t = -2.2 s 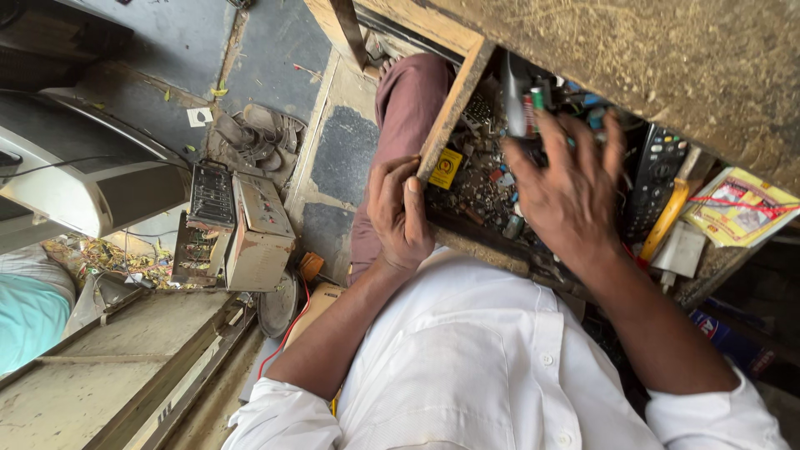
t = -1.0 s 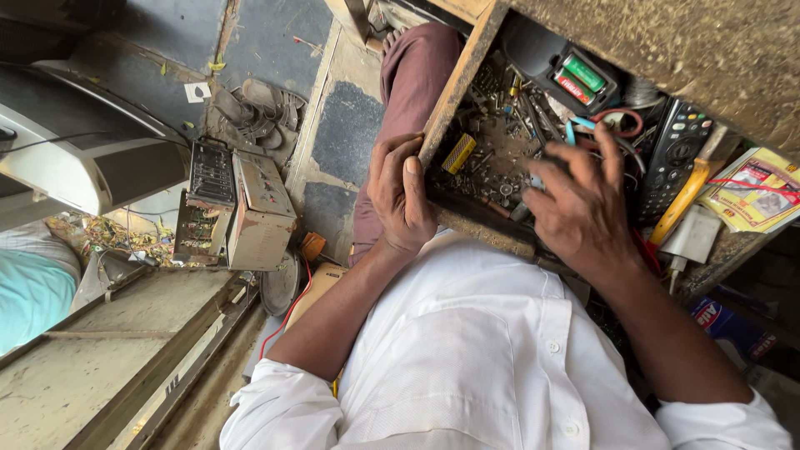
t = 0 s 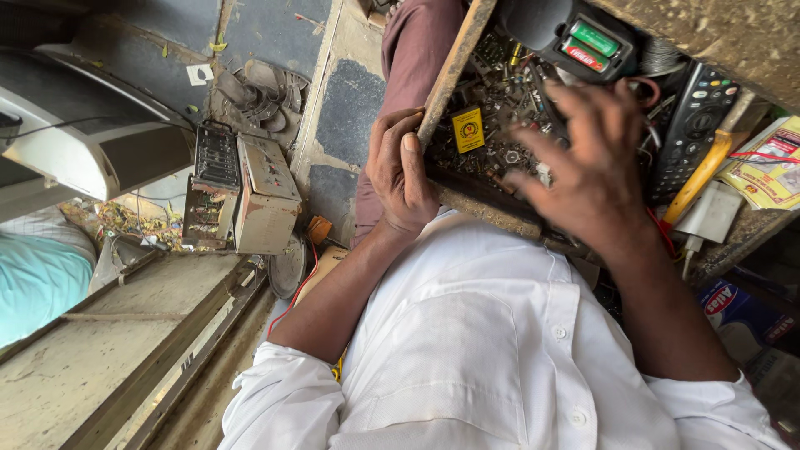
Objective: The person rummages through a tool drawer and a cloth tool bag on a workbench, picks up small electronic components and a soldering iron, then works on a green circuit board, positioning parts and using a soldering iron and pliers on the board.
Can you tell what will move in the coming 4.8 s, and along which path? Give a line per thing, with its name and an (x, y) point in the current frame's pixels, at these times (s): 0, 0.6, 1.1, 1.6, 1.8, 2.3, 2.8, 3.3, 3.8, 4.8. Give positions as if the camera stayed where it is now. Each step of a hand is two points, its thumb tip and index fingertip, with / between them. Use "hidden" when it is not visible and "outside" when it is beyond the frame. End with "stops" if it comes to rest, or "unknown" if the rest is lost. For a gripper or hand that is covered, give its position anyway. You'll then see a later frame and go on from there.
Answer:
round white plastic part: (545, 168) (545, 168) (512, 157) (586, 213) (586, 213) (586, 213) (586, 213) (586, 213) (570, 197) (454, 148)
right hand: (511, 182)/(521, 139) (542, 139)/(574, 109) (522, 187)/(531, 145) (594, 192)/(593, 172) (558, 196)/(563, 156) (604, 145)/(612, 106) (553, 199)/(552, 174) (596, 165)/(592, 145) (574, 216)/(576, 194) (643, 191)/(655, 177)

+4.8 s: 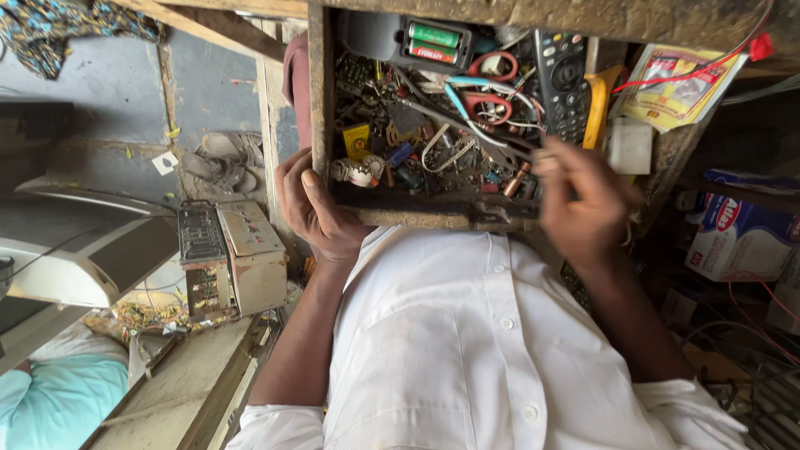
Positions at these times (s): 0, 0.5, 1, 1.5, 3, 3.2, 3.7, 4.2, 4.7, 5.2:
small transistor with red and white wires: (525, 106) (525, 106) (525, 106) (525, 106) (525, 106) (525, 106) (603, 126) (616, 121) (551, 131) (543, 144)
black remote control: (564, 85) (564, 85) (564, 85) (564, 85) (578, 76) (579, 76) (595, 99) stops
left hand: (307, 173)/(318, 153) (307, 174)/(320, 154) (308, 175)/(317, 154) (309, 172)/(315, 150) (305, 174)/(318, 154) (305, 174)/(317, 153) (314, 166)/(316, 146) (520, 209)/(510, 146) (506, 176)/(511, 134) (522, 194)/(519, 117)
right hand: (550, 155)/(553, 139) (553, 181)/(558, 174) (552, 173)/(569, 164) (592, 161)/(608, 175) (544, 122)/(548, 111) (544, 118)/(544, 106) (632, 110)/(631, 110) (647, 122)/(638, 103) (576, 145)/(598, 125) (565, 149)/(581, 131)

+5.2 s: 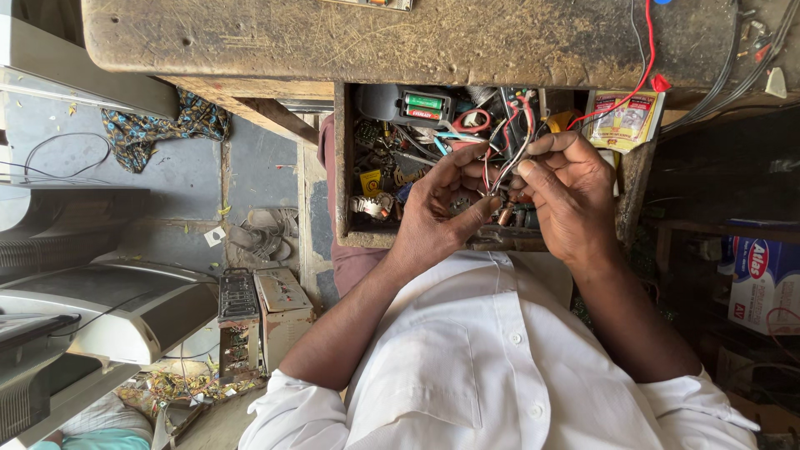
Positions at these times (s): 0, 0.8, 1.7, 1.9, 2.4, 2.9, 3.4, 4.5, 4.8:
soldering iron: outside outside outside outside outside outside outside (682, 187) (633, 186)
small transistor with red and white wires: (509, 165) (474, 153) (510, 149) (506, 146) (500, 145) (504, 146) (479, 137) (511, 107) (510, 110)
left hand: (497, 203)/(486, 146) (468, 162)/(437, 136) (498, 170)/(495, 152) (495, 167)/(490, 149) (493, 168)/(488, 152) (494, 160)/(497, 143) (463, 154)/(464, 140) (498, 148)/(499, 130) (499, 157)/(500, 135)
right hand: (525, 166)/(535, 152) (513, 172)/(511, 159) (528, 137)/(528, 123) (525, 135)/(526, 113) (522, 136)/(523, 122) (522, 138)/(525, 124) outside (732, 213)/(748, 207) (661, 204)/(677, 201)

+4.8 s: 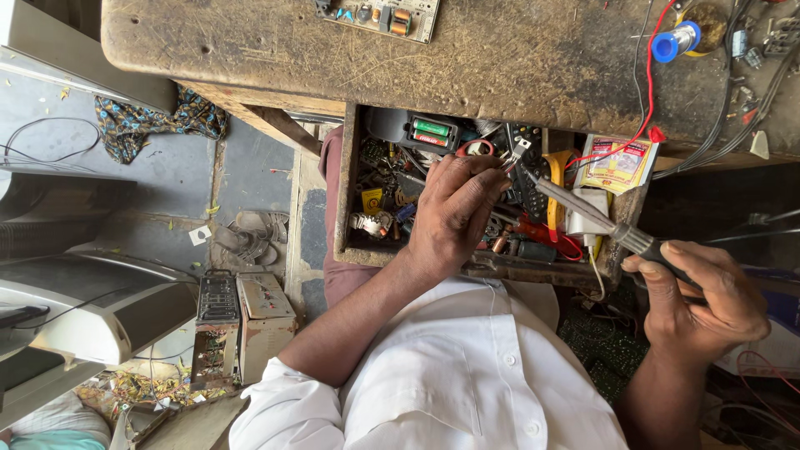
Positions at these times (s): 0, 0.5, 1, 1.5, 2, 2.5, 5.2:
soldering iron: (625, 234) (618, 231) (618, 229) (623, 231) (614, 233) (604, 235) hidden
small transistor with red and white wires: (515, 153) (514, 154) (512, 157) (509, 159) (504, 164) (496, 171) (460, 166)
left hand: (501, 195)/(504, 174) (494, 200)/(507, 176) (486, 201)/(501, 179) (480, 208)/(501, 180) (485, 218)/(501, 180) (484, 214)/(493, 184) (452, 164)/(461, 161)
right hand: (649, 252)/(664, 251) (641, 249)/(659, 240) (646, 246)/(655, 238) (649, 252)/(661, 245) (639, 248)/(654, 238) (622, 253)/(643, 239) (730, 103)/(758, 78)

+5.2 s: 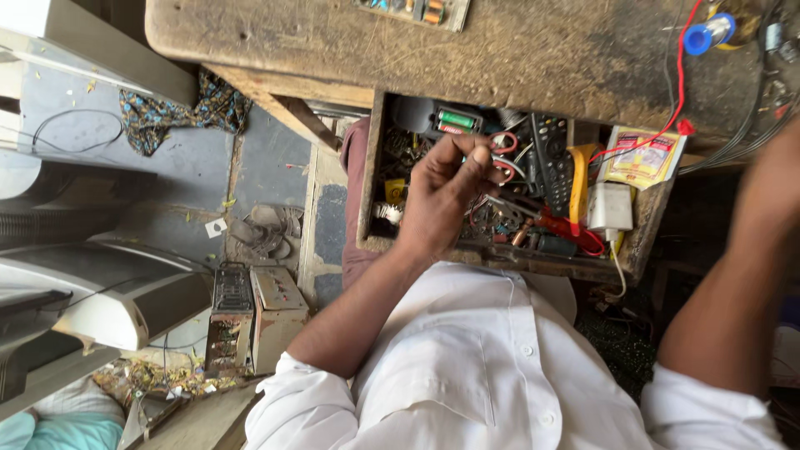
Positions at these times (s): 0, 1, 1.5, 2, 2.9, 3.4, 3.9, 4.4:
green and beige circuit board: (412, 10) (412, 10) (412, 10) outside outside outside (487, 40) (489, 54)
small transistor with red and white wires: (489, 154) (515, 171) hidden hidden hidden hidden (408, 17) (412, 27)
left hand: (481, 152)/(490, 150) (505, 178)/(510, 163) (368, 9)/outside (380, 52)/(375, 28) (399, 92)/(392, 76) (394, 55)/(388, 46) (400, 36)/(408, 26) (405, 40)/(414, 29)
right hand: (761, 98)/(791, 73) (530, 171)/(536, 165) (468, 69)/outside (458, 60)/outside (482, 74)/(487, 0) (519, 23)/outside outside outside

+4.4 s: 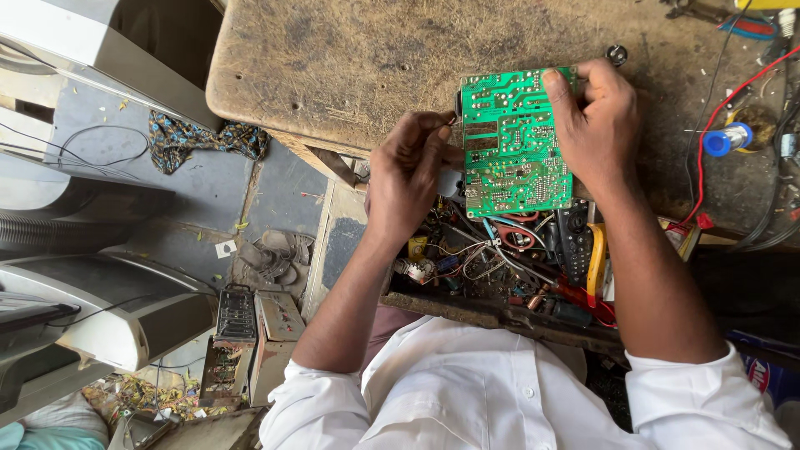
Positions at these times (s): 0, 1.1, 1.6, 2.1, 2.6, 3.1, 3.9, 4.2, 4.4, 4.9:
green and beige circuit board: (516, 143) (527, 164) (566, 218) (563, 219) (550, 159) (519, 133) stops
small transistor with red and white wires: (450, 121) (470, 187) (527, 253) (531, 252) (504, 190) (480, 136) hidden hidden hidden hidden
left hand: (443, 133)/(451, 122) (460, 207)/(458, 199) (507, 283)/(513, 284) (514, 289)/(524, 283) (492, 196)/(486, 190) (471, 142)/(467, 137) (483, 132)/(479, 120) (485, 126)/(483, 118) stops
right hand: (550, 76)/(569, 83) (573, 152)/(614, 96) (620, 227)/(689, 226) (613, 230)/(683, 218) (598, 138)/(650, 89) (557, 99)/(567, 66) (554, 98)/(563, 71) (559, 90)/(565, 77) (563, 90)/(570, 79) (569, 89)/(575, 82)

